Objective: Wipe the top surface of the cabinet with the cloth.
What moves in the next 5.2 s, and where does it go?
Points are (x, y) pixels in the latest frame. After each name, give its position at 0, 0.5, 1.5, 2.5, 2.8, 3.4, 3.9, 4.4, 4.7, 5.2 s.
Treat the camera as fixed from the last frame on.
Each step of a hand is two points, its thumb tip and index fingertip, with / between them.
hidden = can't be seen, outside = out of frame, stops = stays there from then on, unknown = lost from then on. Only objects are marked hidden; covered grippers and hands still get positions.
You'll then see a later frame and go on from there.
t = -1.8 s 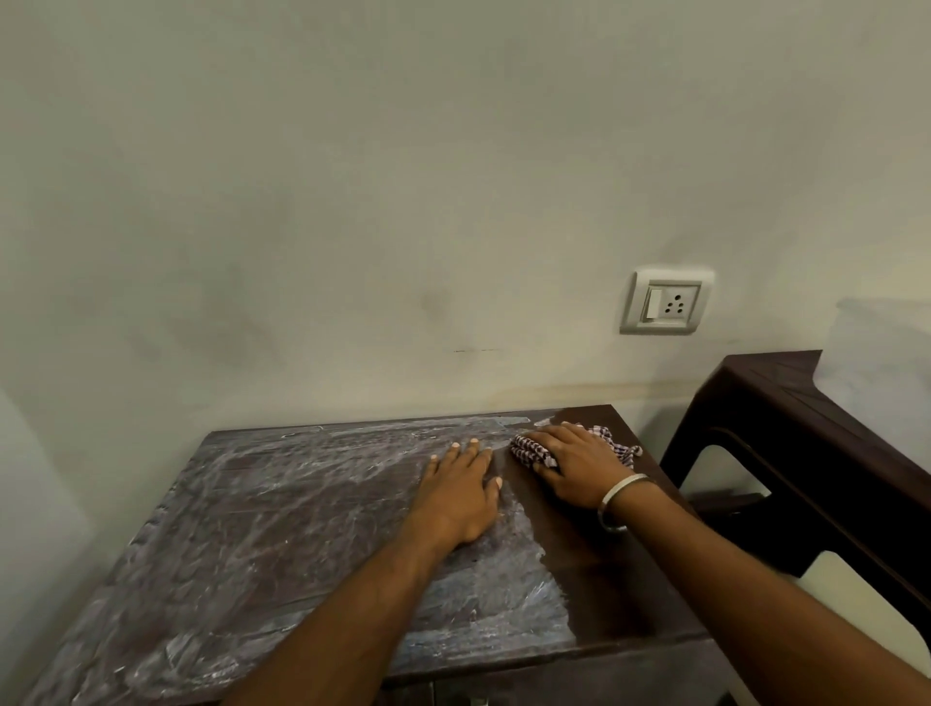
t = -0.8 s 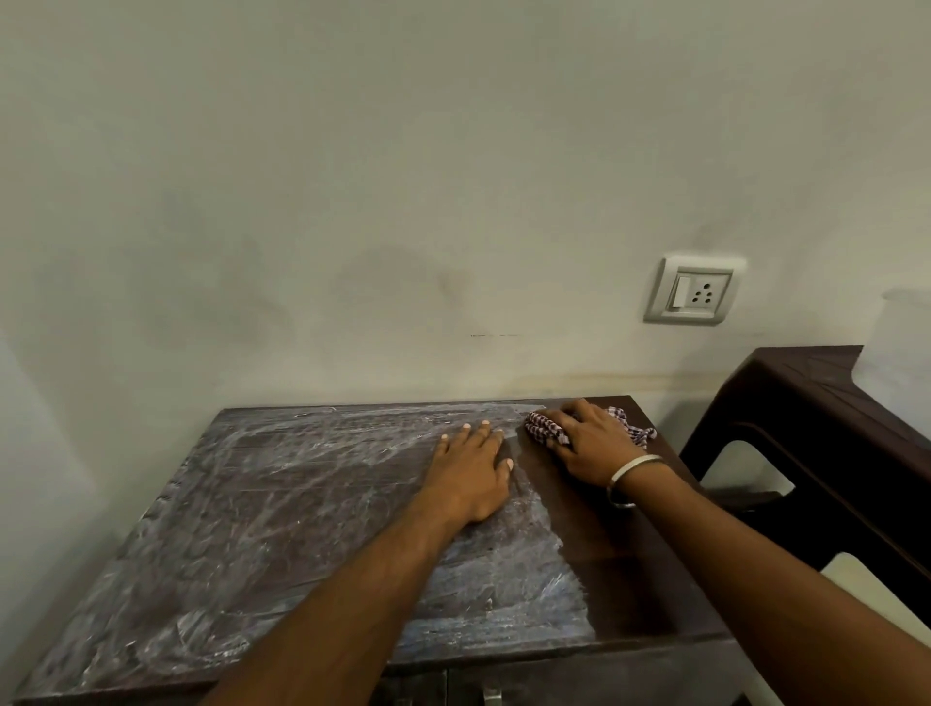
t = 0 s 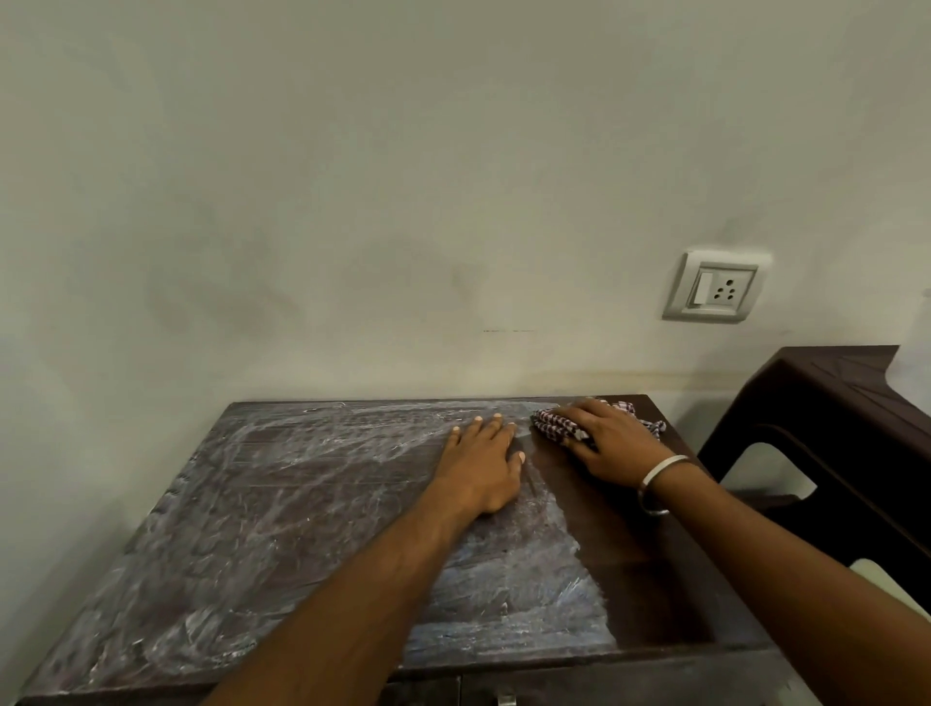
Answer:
maroon and white checkered cloth: (596, 422) (593, 416) (592, 405) (582, 402) (557, 401) (550, 405) (541, 412) (537, 417) (531, 423) (532, 439)
left hand: (521, 449)/(511, 416) (520, 444)/(510, 413) (516, 438)/(507, 407) (510, 433)/(501, 403) (504, 435)/(494, 405) (489, 439)/(481, 407) (483, 443)/(474, 410) (478, 448)/(469, 416) (472, 453)/(464, 419) (469, 463)/(459, 427)
right hand: (564, 437)/(555, 406) (564, 426)/(553, 399) (566, 415)/(555, 389) (555, 407)/(547, 382) (526, 408)/(516, 385) (520, 412)/(509, 386) (513, 418)/(500, 392) (509, 427)/(496, 398) (498, 434)/(484, 405) (497, 449)/(483, 421)

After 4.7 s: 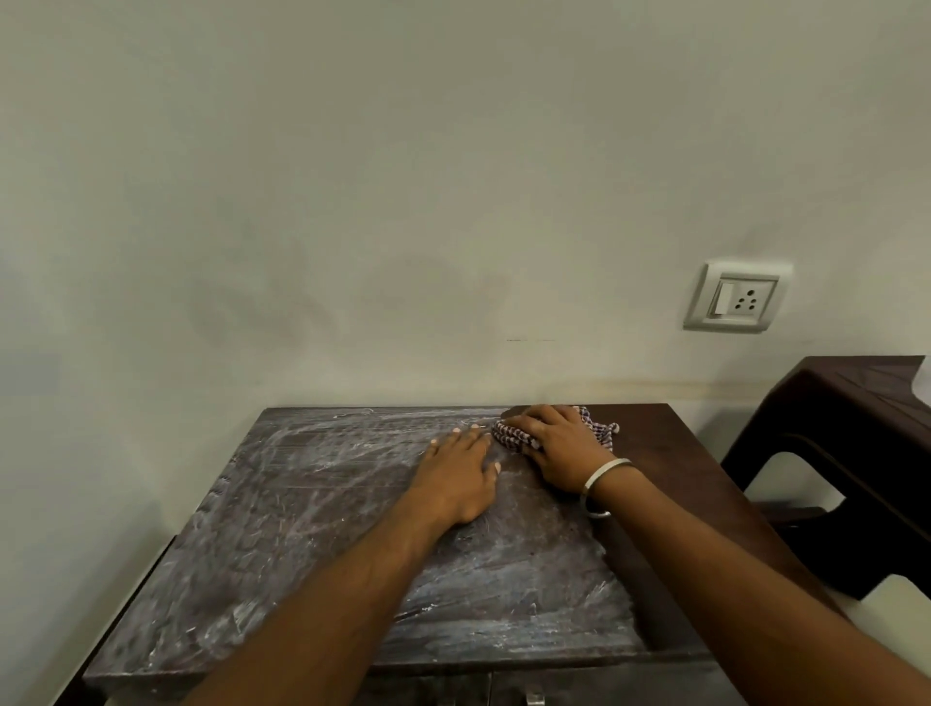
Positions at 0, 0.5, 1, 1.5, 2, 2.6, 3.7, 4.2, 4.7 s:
maroon and white checkered cloth: (554, 431) (556, 446) (559, 461) (570, 475) (565, 481) (579, 496) (569, 536) (576, 561) (591, 583)
left hand: (497, 459)/(488, 426) (495, 469)/(484, 434) (493, 479)/(480, 442) (492, 491)/(477, 453) (489, 499)/(477, 458) (488, 511)/(473, 467) (476, 535)/(462, 485) stops
right hand: (522, 441)/(507, 413) (521, 456)/(507, 428) (524, 471)/(508, 442) (531, 486)/(514, 454) (529, 492)/(512, 461) (538, 510)/(518, 472) (525, 561)/(501, 514) (537, 590)/(509, 540) (545, 610)/(517, 557)

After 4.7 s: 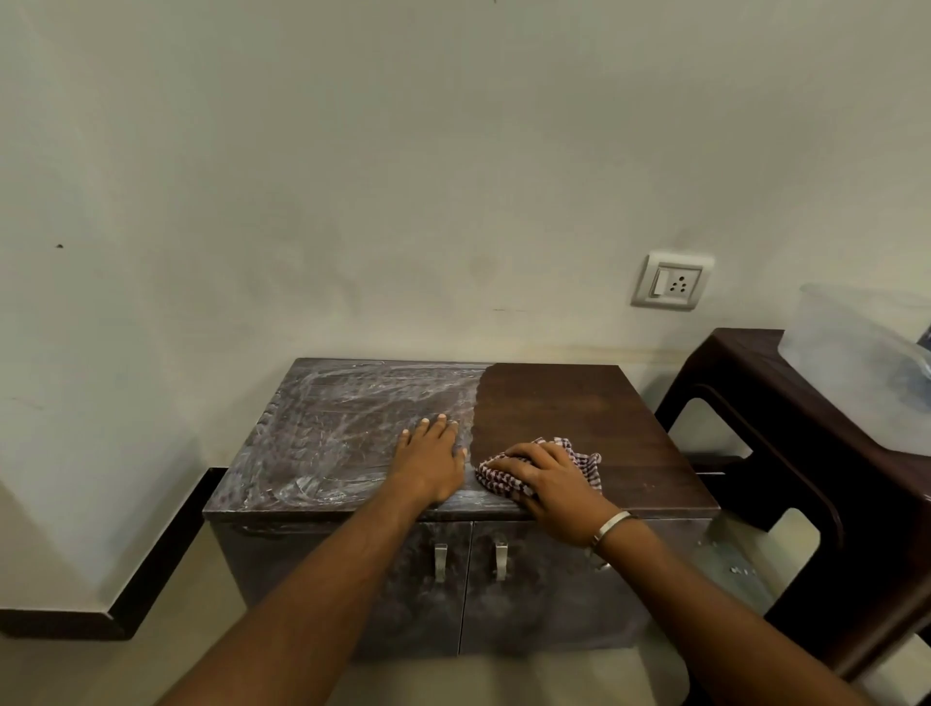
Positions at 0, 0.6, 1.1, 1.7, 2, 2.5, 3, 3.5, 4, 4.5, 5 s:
maroon and white checkered cloth: (541, 469) (543, 476) (542, 479) (537, 481) (514, 486) (499, 487) (489, 482) (473, 475) (468, 463) (465, 456) (462, 448)
left hand: (462, 443)/(453, 414) (461, 445)/(453, 414) (461, 445)/(452, 416) (457, 448)/(450, 417) (439, 449)/(431, 419) (417, 450)/(411, 420) (408, 449)/(402, 419) (399, 445)/(393, 416) (397, 439)/(391, 412) (396, 436)/(391, 408) (397, 430)/(392, 403)
right hand: (509, 485)/(492, 454) (519, 497)/(497, 463) (520, 501)/(497, 469) (512, 501)/(490, 468) (491, 509)/(469, 481) (476, 510)/(453, 480) (467, 502)/(445, 474) (443, 494)/(425, 463) (436, 477)/(417, 449) (435, 471)/(417, 443) (435, 465)/(417, 440)

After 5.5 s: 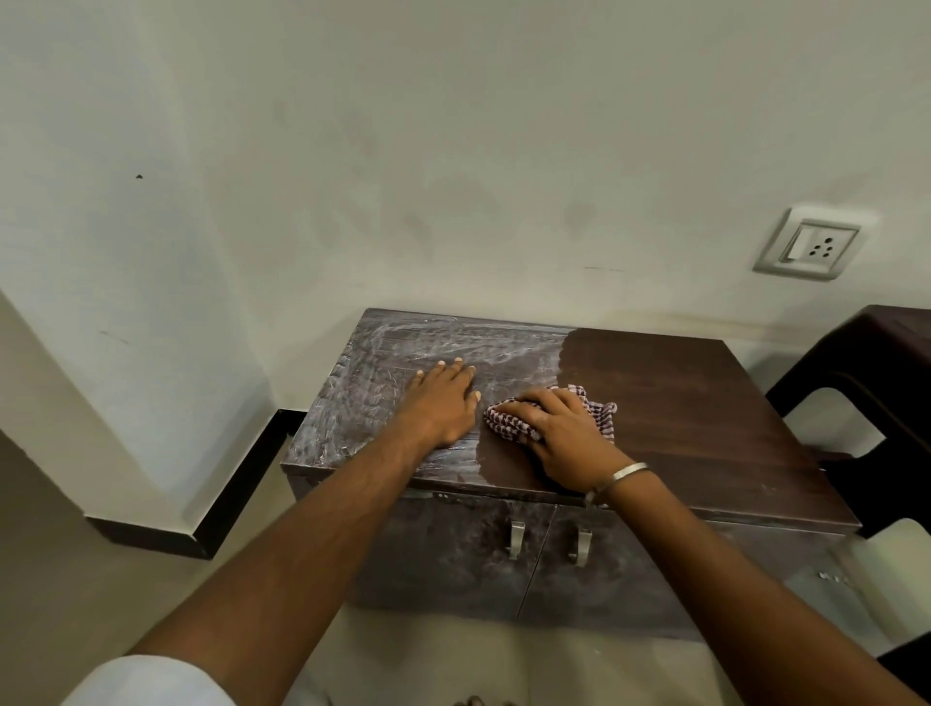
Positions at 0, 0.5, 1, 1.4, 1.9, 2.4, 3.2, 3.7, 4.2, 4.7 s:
maroon and white checkered cloth: (551, 416) (549, 409) (553, 402) (546, 395) (549, 391) (545, 390) (549, 373) (547, 365) (549, 360) (547, 356)
left hand: (477, 389)/(470, 361) (478, 384)/(471, 356) (479, 379)/(473, 352) (480, 377)/(474, 350) (480, 372)/(475, 347) (481, 369)/(476, 344) (481, 363)/(476, 340) (481, 357)/(476, 334) stops
right hand: (518, 429)/(501, 400) (520, 426)/(503, 396) (523, 417)/(506, 387) (515, 406)/(498, 378) (519, 404)/(504, 375) (517, 400)/(500, 370) (517, 379)/(503, 352) (518, 372)/(503, 346) stops

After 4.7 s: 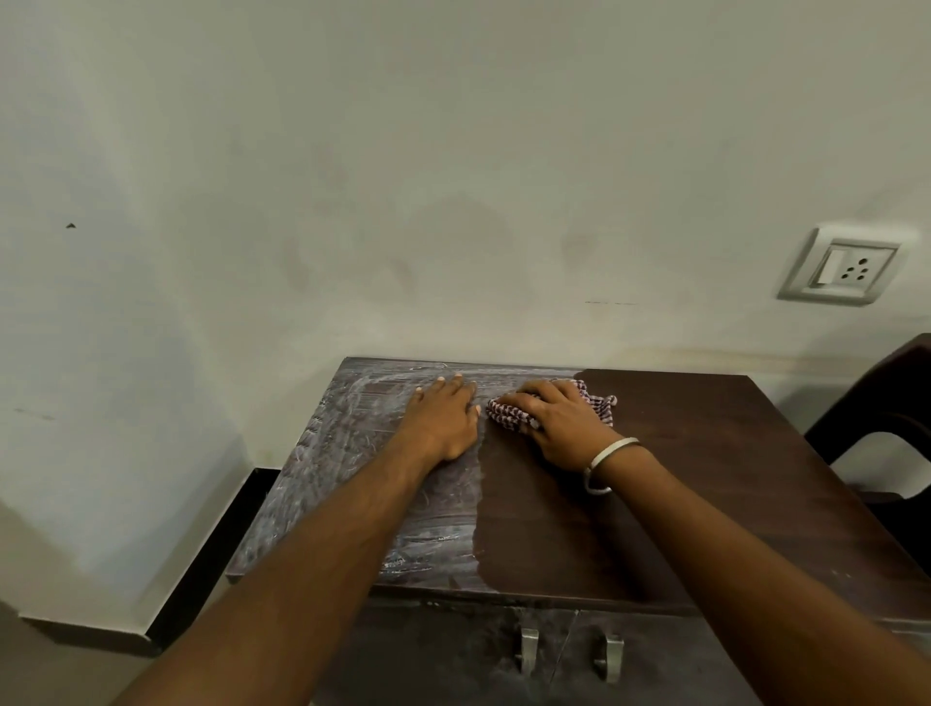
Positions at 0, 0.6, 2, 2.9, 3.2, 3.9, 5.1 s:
maroon and white checkered cloth: (551, 408) (557, 402) (551, 385) (551, 376) (540, 368) (515, 374) (491, 399)
left hand: (476, 403)/(471, 377) (477, 398)/(472, 371) (483, 386)/(478, 364) (484, 382)/(481, 360) (481, 383)/(478, 360) (443, 388)/(440, 363) (421, 407)/(418, 378)
right hand: (518, 420)/(502, 390) (530, 413)/(513, 383) (519, 394)/(505, 368) (520, 385)/(506, 360) (506, 375)/(493, 350) (484, 385)/(470, 359) (455, 414)/(440, 387)

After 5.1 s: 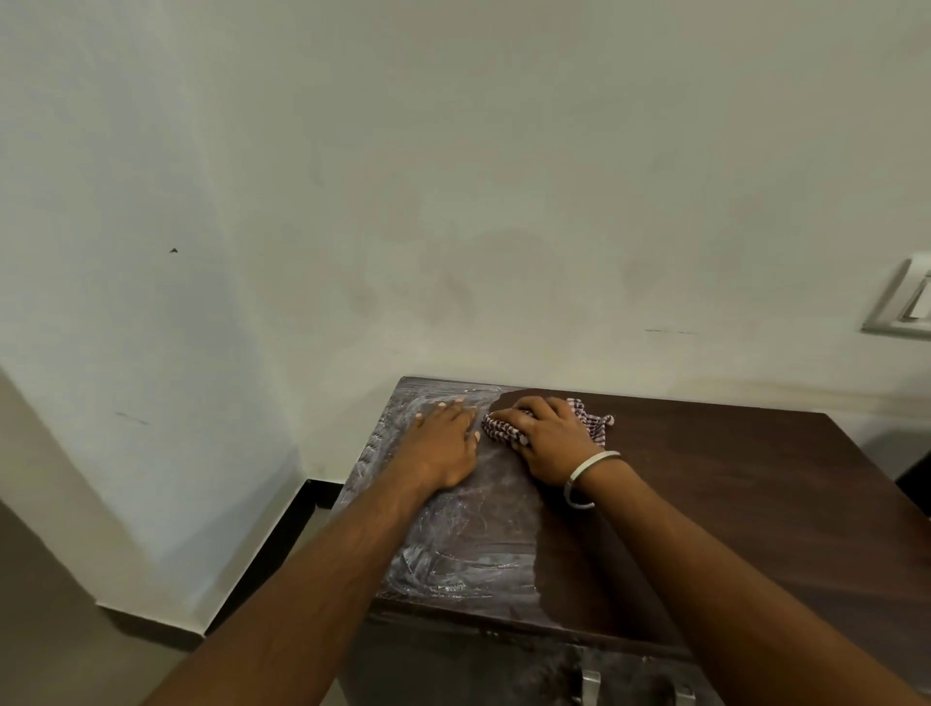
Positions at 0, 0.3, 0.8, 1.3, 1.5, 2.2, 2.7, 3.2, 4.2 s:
maroon and white checkered cloth: (547, 425) (556, 426) (546, 444) (546, 466) (550, 478) (542, 501) (546, 520) (541, 543) (534, 580)
left hand: (478, 429)/(474, 400) (472, 438)/(468, 407) (467, 449)/(463, 417) (457, 466)/(453, 430) (456, 474)/(452, 436) (449, 495)/(446, 453) (446, 505)/(441, 463) (444, 511)/(438, 466) (437, 518)/(433, 473)
right hand: (511, 438)/(495, 410) (521, 440)/(502, 408) (510, 462)/(489, 427) (508, 483)/(484, 447) (517, 498)/(495, 460) (501, 524)/(475, 482) (505, 545)/(478, 500) (504, 571)/(471, 524) (504, 612)/(461, 565)

